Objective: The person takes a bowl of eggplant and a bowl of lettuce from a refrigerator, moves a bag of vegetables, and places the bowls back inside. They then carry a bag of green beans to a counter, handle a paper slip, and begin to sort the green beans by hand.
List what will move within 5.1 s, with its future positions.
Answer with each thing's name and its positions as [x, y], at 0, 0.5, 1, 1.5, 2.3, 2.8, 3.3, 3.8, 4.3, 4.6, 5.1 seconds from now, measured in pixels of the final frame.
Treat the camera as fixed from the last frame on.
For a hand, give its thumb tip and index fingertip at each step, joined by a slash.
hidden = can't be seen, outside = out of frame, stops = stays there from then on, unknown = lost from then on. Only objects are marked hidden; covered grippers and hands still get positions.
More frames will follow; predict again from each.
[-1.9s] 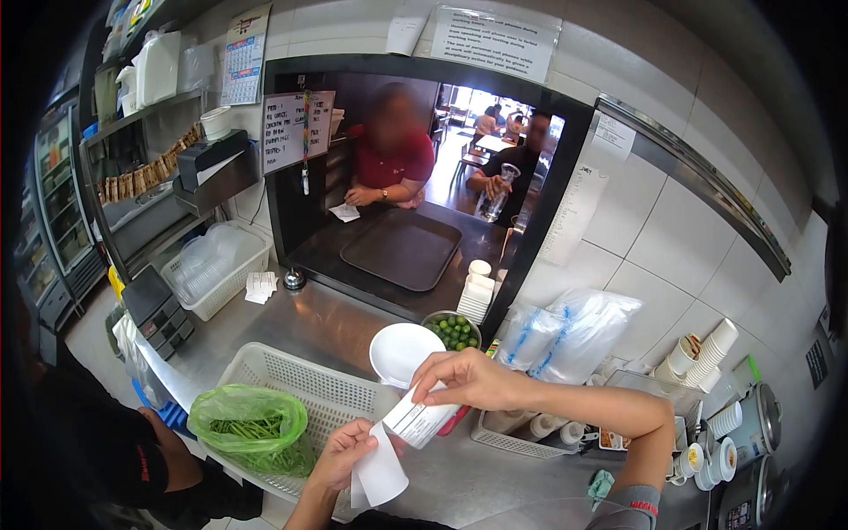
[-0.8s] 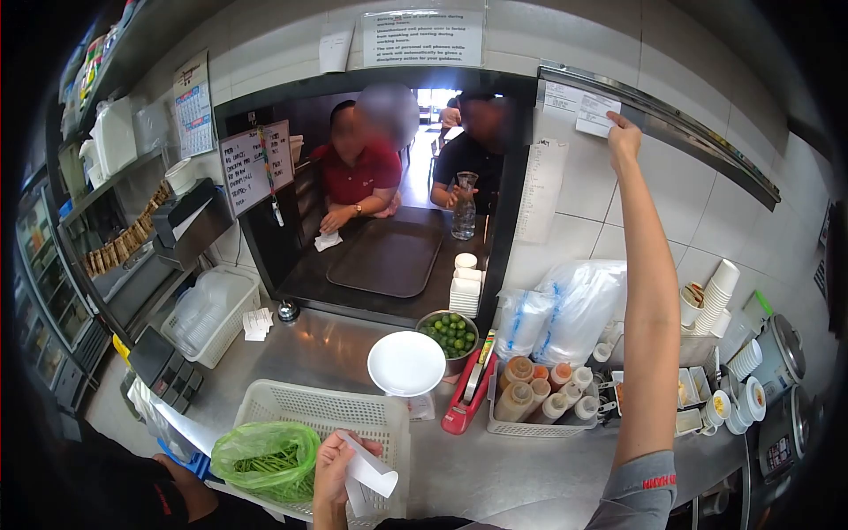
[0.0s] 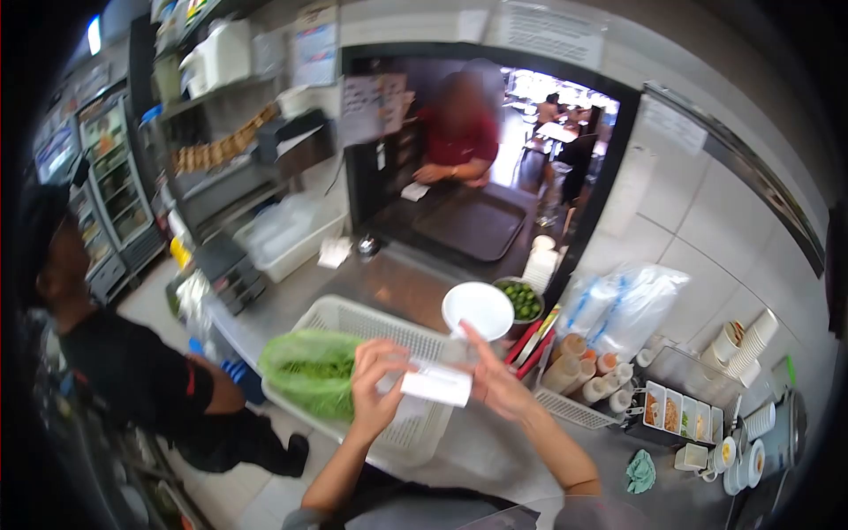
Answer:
white printed paper slip: [437, 384] [411, 377] [410, 422] [412, 403] [377, 387] [366, 367] [396, 274] [457, 229] [465, 236] stops
white printed paper slip: [435, 390] [403, 393] [351, 358] [404, 410] [363, 385] [342, 356] [377, 389] [376, 387] [376, 384] [375, 383] [448, 441]
left hand: [409, 376]/[411, 369] [366, 360]/[371, 343] [370, 384]/[357, 344] [397, 422]/[390, 383] [357, 390]/[360, 380] [336, 354]/[346, 350] [357, 396]/[375, 393] [354, 370]/[374, 365] [356, 384]/[377, 376] [354, 392]/[377, 389] [428, 455]/[456, 430]
right hand: [481, 363]/[465, 328] [413, 389]/[423, 325] [409, 422]/[416, 386] [423, 403]/[414, 400] [377, 371]/[371, 368] [352, 348]/[359, 340] [379, 239]/[370, 228] [453, 225]/[452, 217] [459, 227]/[468, 206] [375, 251]/[376, 235] [451, 477]/[458, 453]

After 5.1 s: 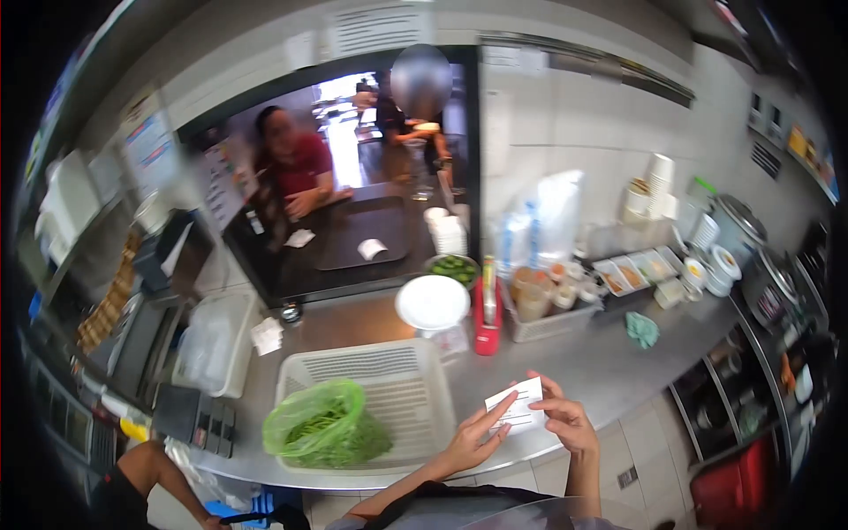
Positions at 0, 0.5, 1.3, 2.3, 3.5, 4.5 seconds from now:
white printed paper slip: [515, 405] [677, 413] [690, 376] [676, 385] [584, 369] hidden
left hand: [508, 428]/[513, 394] [670, 445]/[678, 401] [692, 403]/[687, 361] [666, 437]/[665, 393] [479, 399]/[473, 391] [511, 440]/[510, 425]
right hand: [543, 425]/[532, 406] [672, 429]/[670, 416] [679, 405]/[687, 386] [684, 392]/[680, 385] [594, 384]/[590, 372] unknown

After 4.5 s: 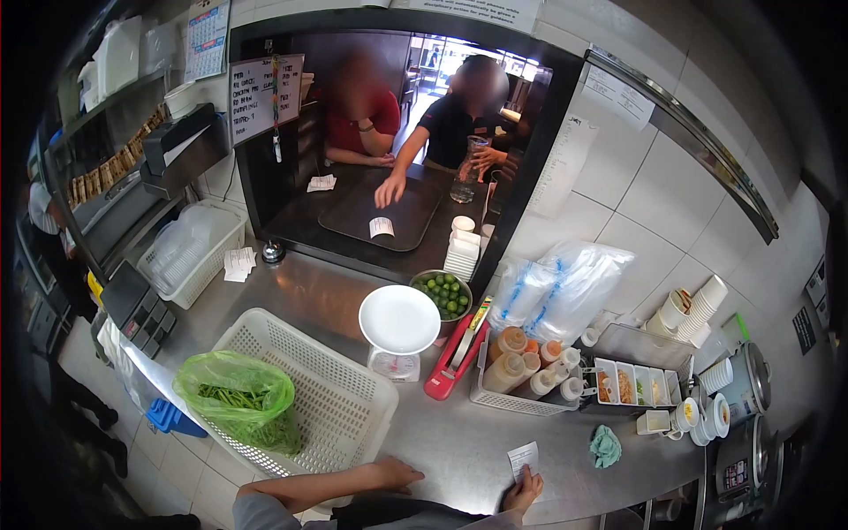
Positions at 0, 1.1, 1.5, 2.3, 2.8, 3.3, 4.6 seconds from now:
white printed paper slip: hidden [523, 455] [504, 473] hidden hidden hidden hidden
white perforated plastic basket: [294, 397] [294, 397] [294, 397] [294, 397] [294, 397] [294, 397] [343, 445]
green plastic bag of green beans: [240, 400] [240, 400] [240, 400] [240, 400] [240, 400] [240, 400] [300, 438]
left hand: [408, 494]/[417, 479] [406, 496]/[418, 483] [463, 506]/[476, 495] unknown

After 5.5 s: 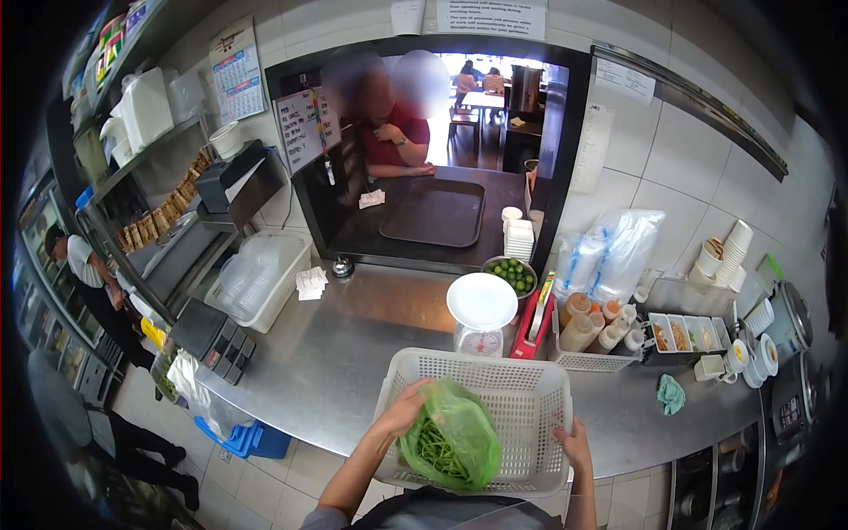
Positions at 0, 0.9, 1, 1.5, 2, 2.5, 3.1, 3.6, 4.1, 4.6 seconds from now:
green plastic bag of green beans: [449, 436] [437, 405] [436, 405] [441, 414] [423, 412] stops
single green bean: hidden hidden hidden hidden hidden hidden hidden hidden [390, 393] [374, 384]
left hand: [431, 387]/[441, 390] [404, 404]/[382, 405] [406, 407]/[383, 410] [413, 396]/[414, 404] [382, 390]/[374, 380] [429, 412]/[424, 398] [422, 417]/[419, 406] [423, 416]/[418, 403] [401, 394]/[405, 388] [374, 382]/[381, 376]
right hand: [554, 432]/[557, 415] [487, 399]/[502, 378] [481, 394]/[490, 378] [484, 390]/[465, 394] [470, 397]/[476, 380] [441, 407]/[441, 401] [441, 403]/[443, 400] [441, 399]/[444, 399] [415, 402]/[410, 390] [424, 415]/[425, 412]

